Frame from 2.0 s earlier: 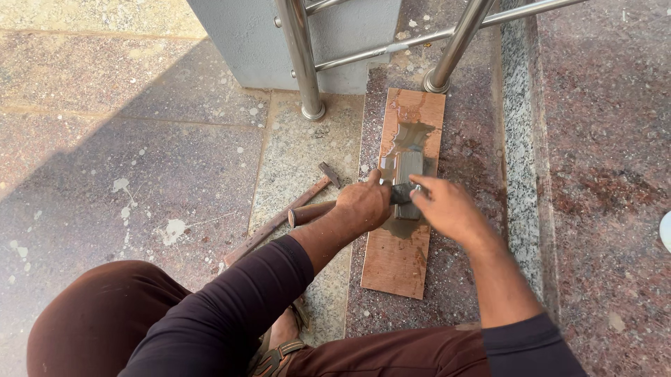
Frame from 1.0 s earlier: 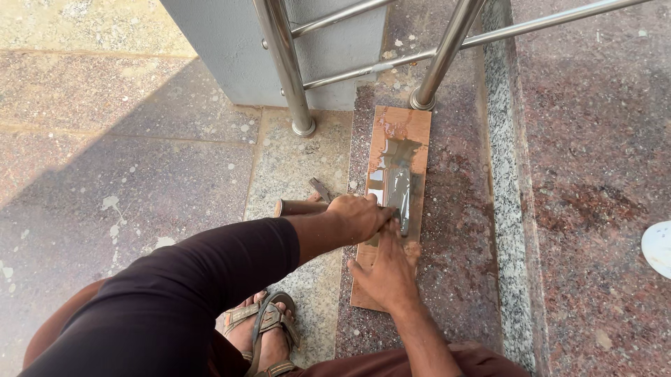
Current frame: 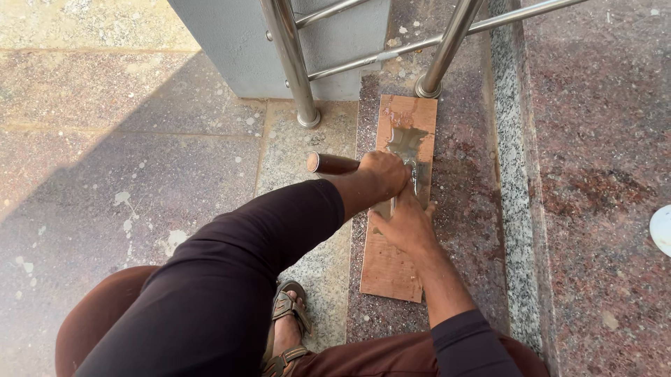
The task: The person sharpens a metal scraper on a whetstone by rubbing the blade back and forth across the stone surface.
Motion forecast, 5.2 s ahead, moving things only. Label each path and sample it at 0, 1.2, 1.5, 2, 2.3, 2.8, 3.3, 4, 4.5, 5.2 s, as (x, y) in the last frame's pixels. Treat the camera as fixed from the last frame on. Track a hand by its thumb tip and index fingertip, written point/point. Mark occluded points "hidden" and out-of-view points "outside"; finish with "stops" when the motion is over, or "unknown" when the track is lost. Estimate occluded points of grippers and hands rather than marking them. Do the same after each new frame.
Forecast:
wooden-handled metal scraper: (361, 168) (360, 165) (356, 158) (352, 183) (355, 156) (339, 184) (344, 178) (345, 190) (351, 170) (341, 188)
left hand: (389, 197)/(394, 180) (394, 192)/(394, 182) (392, 190)/(393, 180) (391, 199)/(388, 184) (393, 182)/(393, 171) (389, 189)/(391, 179) (390, 189)/(397, 177) (393, 196)/(398, 190) (396, 189)/(401, 184) (390, 197)/(395, 192)
right hand: (364, 228)/(395, 189) (360, 225)/(396, 183) (361, 220)/(395, 179) (357, 228)/(395, 183) (359, 211)/(393, 174) (348, 229)/(385, 181) (354, 220)/(397, 171) (354, 232)/(397, 181) (360, 219)/(401, 174) (355, 243)/(391, 187)

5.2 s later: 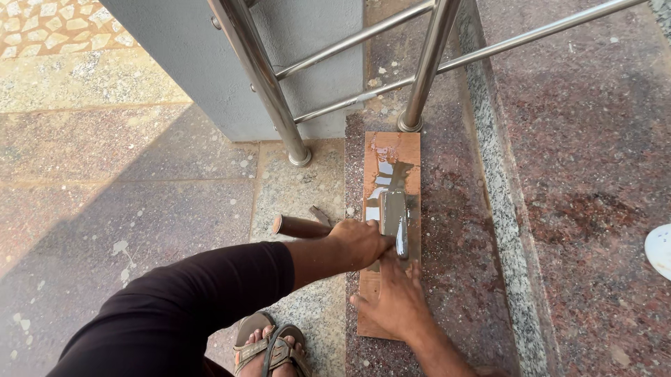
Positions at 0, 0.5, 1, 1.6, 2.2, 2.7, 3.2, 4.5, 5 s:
wooden-handled metal scraper: (334, 234) (336, 215) (338, 202) (330, 231) (337, 220) (335, 245) (335, 224) (342, 205) (343, 221)
left hand: (384, 239)/(389, 233) (385, 226)/(391, 218) (381, 225)/(381, 215) (380, 238)/(381, 230) (380, 232)/(380, 220) (380, 248)/(384, 240) (382, 240)/(391, 231) (386, 223)/(390, 212) (389, 233)/(388, 225)
right hand: (351, 289)/(384, 229) (358, 264)/(382, 217) (353, 256)/(382, 213) (350, 278)/(381, 224) (355, 265)/(382, 217) (356, 296)/(384, 238) (357, 280)/(385, 228) (361, 262)/(391, 213) (358, 276)/(385, 223)

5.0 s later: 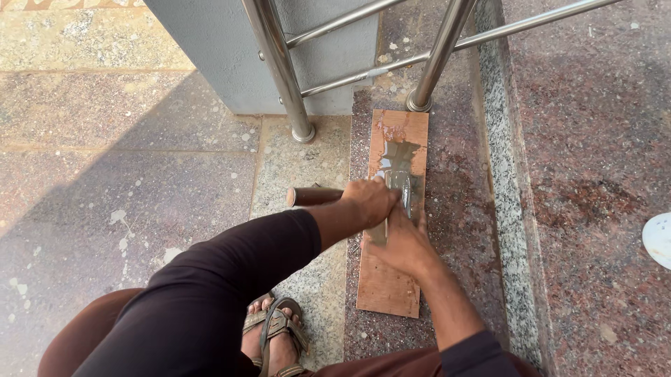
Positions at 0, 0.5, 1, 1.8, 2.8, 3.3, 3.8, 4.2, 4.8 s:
wooden-handled metal scraper: (345, 196) (333, 218) (340, 187) (338, 180) (339, 217) (338, 192) (352, 174) (349, 179) (333, 203)
left hand: (391, 209)/(390, 201) (378, 214)/(390, 205) (381, 210)/(388, 200) (380, 208)/(386, 195) (385, 218)/(388, 211) (390, 210)/(396, 199) (386, 200)/(386, 188) (384, 205)/(385, 189) (376, 216)/(387, 183)
right hand: (358, 250)/(387, 199) (354, 258)/(384, 204) (348, 242)/(385, 197) (348, 238)/(383, 196) (356, 257)/(392, 209) (360, 245)/(391, 199) (361, 230)/(391, 187) (353, 229)/(383, 189) (410, 213)/(421, 196)

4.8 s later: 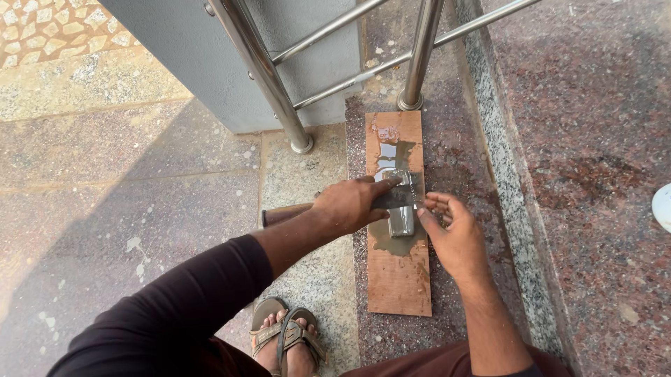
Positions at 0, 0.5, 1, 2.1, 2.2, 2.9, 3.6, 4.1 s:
wooden-handled metal scraper: (340, 207) (325, 249) (325, 245) (324, 252) (324, 253) (325, 240) (342, 249) (348, 252)
left hand: (382, 215)/(390, 182) (372, 265)/(372, 225) (373, 258)/(372, 216) (374, 266)/(372, 227) (373, 266)/(371, 227) (366, 253)/(370, 210) (378, 231)/(370, 250) (378, 224)/(384, 250)
right hand: (415, 210)/(425, 192) (409, 233)/(403, 232) (415, 238)/(408, 227) (406, 226)/(401, 227) (406, 224)/(400, 226) (413, 224)/(402, 216) (412, 216)/(406, 223) (420, 226)/(407, 224)

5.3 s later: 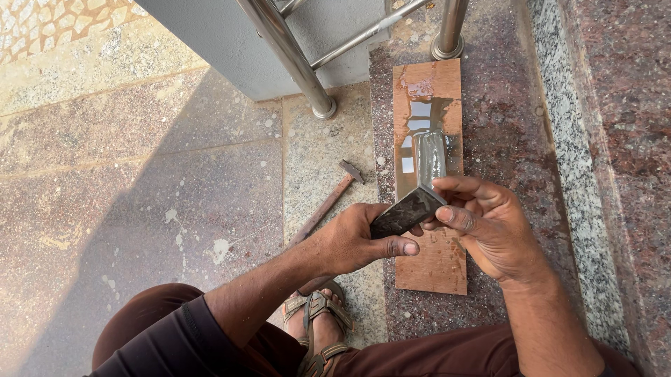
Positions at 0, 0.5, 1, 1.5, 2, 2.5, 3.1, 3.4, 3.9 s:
wooden-handled metal scraper: (367, 237) (367, 238) (366, 238) (349, 174) (363, 160) (366, 164) (371, 132) (363, 128) (369, 129)
left hand: (413, 252)/(406, 242) (415, 255)/(401, 244) (415, 256)/(405, 243) (403, 182)/(400, 160) (414, 184)/(416, 171) (417, 179)/(428, 168) (416, 165)/(418, 153) (415, 168)/(422, 155) (415, 162)/(421, 152)
right hand: (449, 215)/(441, 192) (446, 218)/(433, 200) (449, 213)/(440, 196) (441, 197)/(448, 184) (393, 237)/(426, 178) (388, 231)/(431, 175) (383, 210)/(431, 154) (380, 211)/(431, 149) (380, 203)/(428, 142)

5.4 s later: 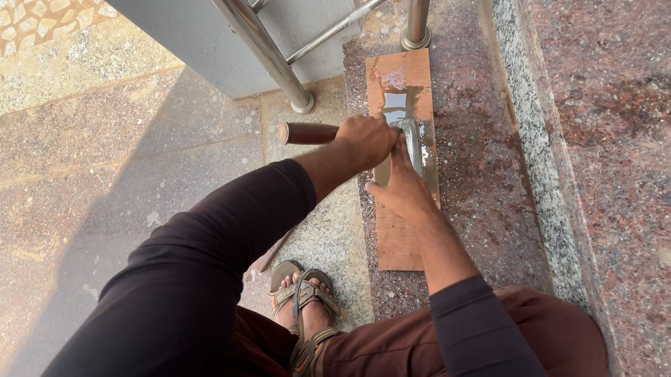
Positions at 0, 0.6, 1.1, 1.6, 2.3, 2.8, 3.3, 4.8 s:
wooden-handled metal scraper: (342, 133) (334, 149) (338, 141) (344, 171) (352, 150) (342, 158) (347, 139) (336, 142)
left hand: (387, 153)/(384, 143) (381, 159)/(385, 150) (385, 148)/(382, 139) (394, 165)/(397, 156) (394, 166)/(391, 155) (398, 163)/(398, 153) (394, 158)/(398, 147) (385, 160)/(385, 151)
right hand: (365, 190)/(399, 133) (364, 209)/(398, 153) (360, 191)/(389, 134) (375, 218)/(407, 160) (380, 212)/(399, 151) (382, 219)/(404, 155) (376, 202)/(400, 144) (364, 199)/(396, 144)

